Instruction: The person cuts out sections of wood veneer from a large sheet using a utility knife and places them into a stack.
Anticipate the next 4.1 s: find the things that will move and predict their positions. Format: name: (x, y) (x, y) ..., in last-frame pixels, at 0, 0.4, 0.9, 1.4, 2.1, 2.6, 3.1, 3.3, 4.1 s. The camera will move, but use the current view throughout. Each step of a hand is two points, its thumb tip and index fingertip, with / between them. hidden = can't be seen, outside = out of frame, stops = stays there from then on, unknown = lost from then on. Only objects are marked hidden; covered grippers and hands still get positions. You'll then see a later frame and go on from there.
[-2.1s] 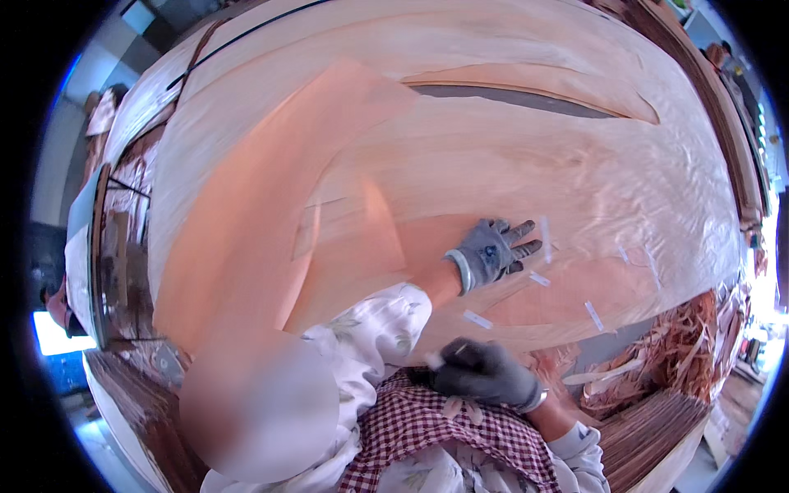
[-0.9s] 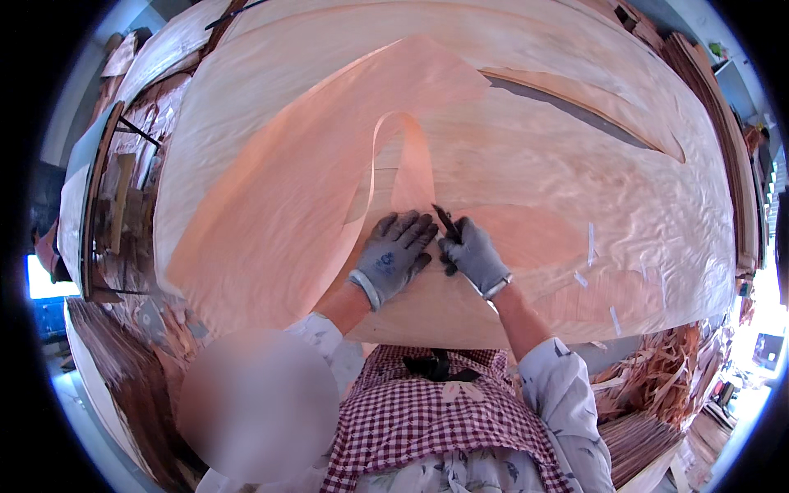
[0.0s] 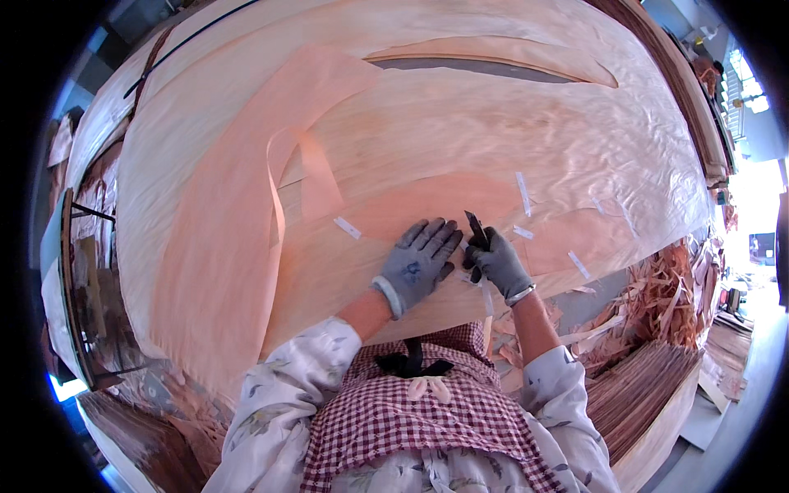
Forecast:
black utility knife: (477, 230) (439, 279) (471, 153) (441, 180) (593, 283) (664, 347) (502, 418) (512, 407) (568, 274)
pink veneer sheet: (240, 203) (240, 203) (240, 203) (240, 203) (240, 203) (228, 232) (231, 162) (231, 174) (258, 167)
large pale veneer sheet: (419, 142) (419, 142) (419, 142) (419, 142) (419, 142) (419, 142) (419, 142) (419, 142) (478, 134)
white tape strip: (487, 298) (474, 278) (453, 247) (457, 273) (428, 299) (559, 333) hidden hidden hidden
left hand: (448, 268)/(458, 237) (448, 266)/(459, 235) (391, 234)/(391, 203) (413, 206)/(423, 181) (390, 238)/(401, 206) (275, 369)/(247, 339) (220, 316)/(215, 304) (291, 321)/(287, 307) (286, 321)/(298, 332)
right hand: (470, 248)/(472, 244) (437, 297)/(438, 292) (449, 166)/(445, 160) (434, 198)/(440, 202) (462, 346)/(434, 285) (638, 345)/(648, 326) (496, 433)/(494, 417) (502, 421)/(511, 408) (556, 267)/(551, 274)

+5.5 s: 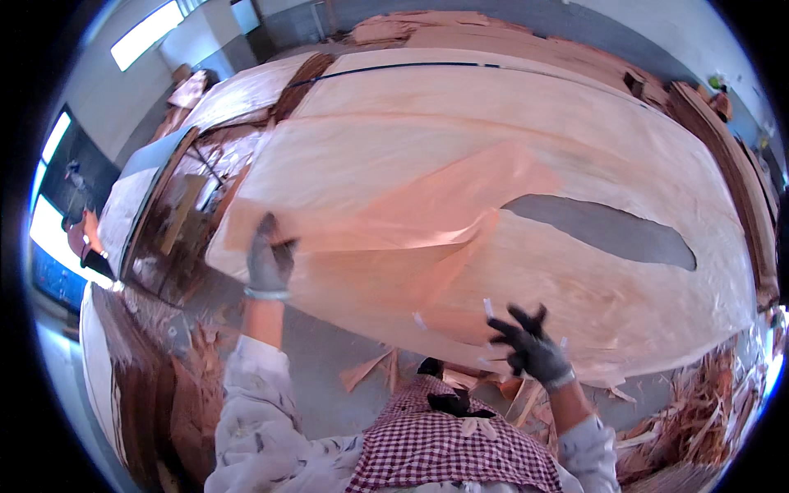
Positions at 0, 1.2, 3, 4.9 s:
black utility knife: (525, 320) (639, 296) (582, 97) (686, 289)
pink veneer sheet: (407, 212) (621, 215) (486, 119) (619, 239)
left hand: (265, 223)/(270, 217) (465, 235)/(467, 233) (356, 101)/(355, 87) (528, 229)/(526, 237)
right hand: (514, 337)/(506, 314) (632, 307)/(632, 287) (573, 114)/(567, 100) (676, 290)/(675, 290)

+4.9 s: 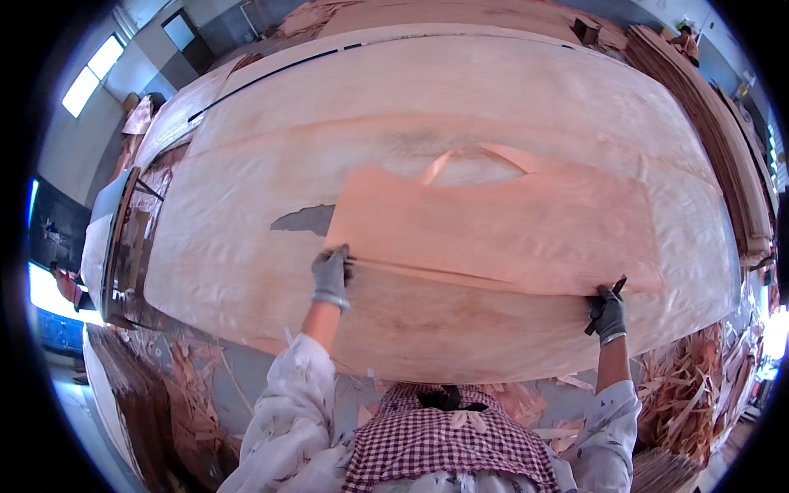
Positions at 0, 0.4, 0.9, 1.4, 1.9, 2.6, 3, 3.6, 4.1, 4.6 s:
black utility knife: (616, 288) (589, 282) (602, 276) (601, 284) (365, 244) (399, 268) (487, 283) (607, 275) (627, 264) (605, 278)
pink veneer sheet: (499, 230) (499, 232) (511, 234) (476, 239) (476, 239) (476, 239) (476, 239) (485, 240) (480, 241) (484, 236)
left hand: (343, 244)/(341, 254) (307, 266)/(308, 274) (315, 262)/(313, 267) (316, 275)/(308, 268) (342, 271)/(324, 252) (341, 272)/(324, 251) (339, 273)/(322, 251) (336, 271)/(319, 252) stops
right hand: (600, 289)/(600, 288) (578, 284)/(577, 285) (593, 281)/(591, 283) (597, 305)/(595, 289) (375, 257)/(387, 257) (411, 278)/(417, 272) (490, 299)/(495, 296) (597, 291)/(597, 286) (612, 274)/(615, 266) (597, 292)/(596, 283)

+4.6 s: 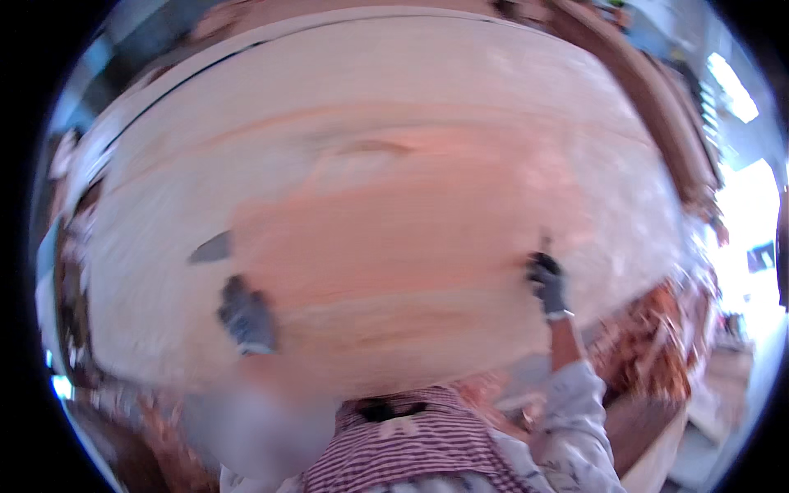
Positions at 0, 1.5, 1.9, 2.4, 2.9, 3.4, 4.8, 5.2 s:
black utility knife: (544, 250) (254, 268) (274, 278) (360, 284) (479, 260) (559, 237) (563, 269) (579, 285)
long thin veneer strip: hidden hidden hidden hidden hidden hidden (528, 260) (438, 281)
left hand: (257, 295)/(238, 280) (257, 291)/(241, 277) (258, 291)/(242, 276) (313, 295)/(293, 273) (357, 287)/(347, 266) (465, 269)/(456, 247) (466, 264)/(461, 242) (475, 263)/(464, 249)
right hand: (538, 265)/(535, 256) (268, 278)/(279, 272) (298, 290)/(303, 282) (388, 288)/(387, 285) (509, 258)/(502, 259) (578, 228)/(571, 228) (575, 270)/(571, 265) (583, 296)/(577, 289)

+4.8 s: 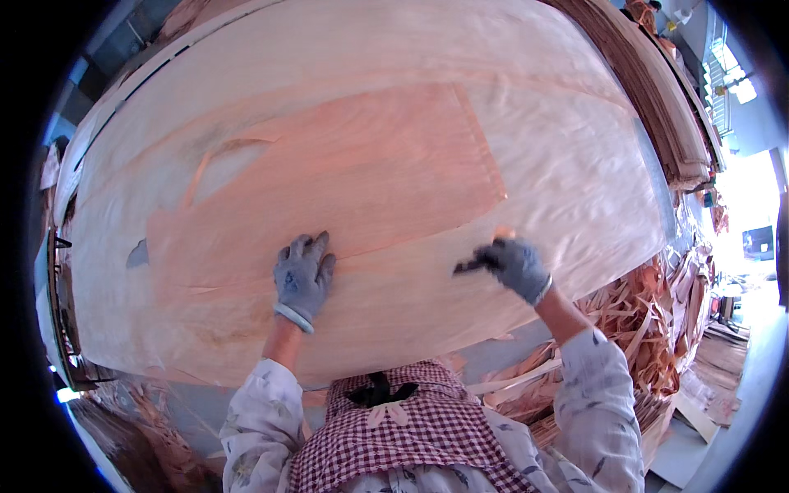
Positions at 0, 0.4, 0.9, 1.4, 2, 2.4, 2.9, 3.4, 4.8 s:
black utility knife: (470, 266) (484, 290) (234, 208) (166, 215) (241, 191) (229, 197) (398, 151) (494, 191) (394, 213)
pink veneer sheet: (333, 191) (333, 191) (333, 191) (333, 191) (333, 191) (333, 191) (333, 191) (333, 191) (347, 151)
long thin veneer strip: (425, 253) (302, 281) (228, 314) (227, 272) (229, 284) (240, 307) (243, 323) (243, 328) (254, 322)
left hand: (329, 262)/(323, 237) (336, 262)/(328, 245) (186, 282)/(184, 285) (190, 236)/(168, 230) (183, 240)/(163, 232) (228, 216)/(209, 206) (219, 222)/(198, 209) (216, 222)/(196, 211) (279, 131)/(274, 126)
right hand: (486, 267)/(482, 261) (487, 306)/(484, 294) (247, 214)/(262, 214) (173, 212)/(182, 205) (249, 191)/(254, 182) (250, 188)/(251, 183) (417, 156)/(419, 154) (513, 207)/(517, 205) (398, 226)/(413, 219)

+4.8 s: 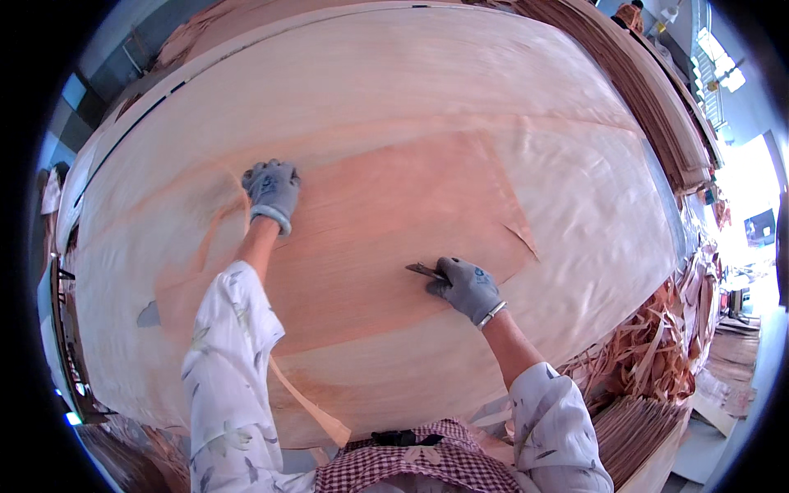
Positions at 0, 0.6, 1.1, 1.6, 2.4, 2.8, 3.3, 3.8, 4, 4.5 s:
black utility knife: (427, 271) (429, 271) (422, 267) (511, 440) (637, 349) (560, 231) (541, 237) (520, 254) (531, 206) (509, 214)
pink veneer sheet: (364, 197) (356, 174) (158, 205) (181, 203) stops
white tape strip: hidden hidden hidden hidden (606, 356) (540, 321) (527, 332) (524, 341) (532, 316) (523, 326)
long thin veneer strip: (284, 382) (282, 339) (199, 384) (227, 406) (308, 258) stops
left hand: (295, 183)/(289, 177) (276, 179)/(269, 175) (105, 307)/(101, 309) (215, 367)/(217, 349) (419, 308)/(421, 288) (500, 263)/(510, 238) (509, 270)/(521, 244) (510, 271)/(516, 256) (483, 255)/(490, 241) (482, 242)/(490, 223)
right hand: (432, 285)/(446, 276) (435, 285)/(446, 276) (429, 281)/(439, 272) (510, 457)/(496, 447) (609, 378)/(598, 368) (546, 248)/(541, 242) (527, 255)/(526, 254) (513, 272)/(508, 269) (517, 224)/(509, 218) (500, 233)/(502, 238)

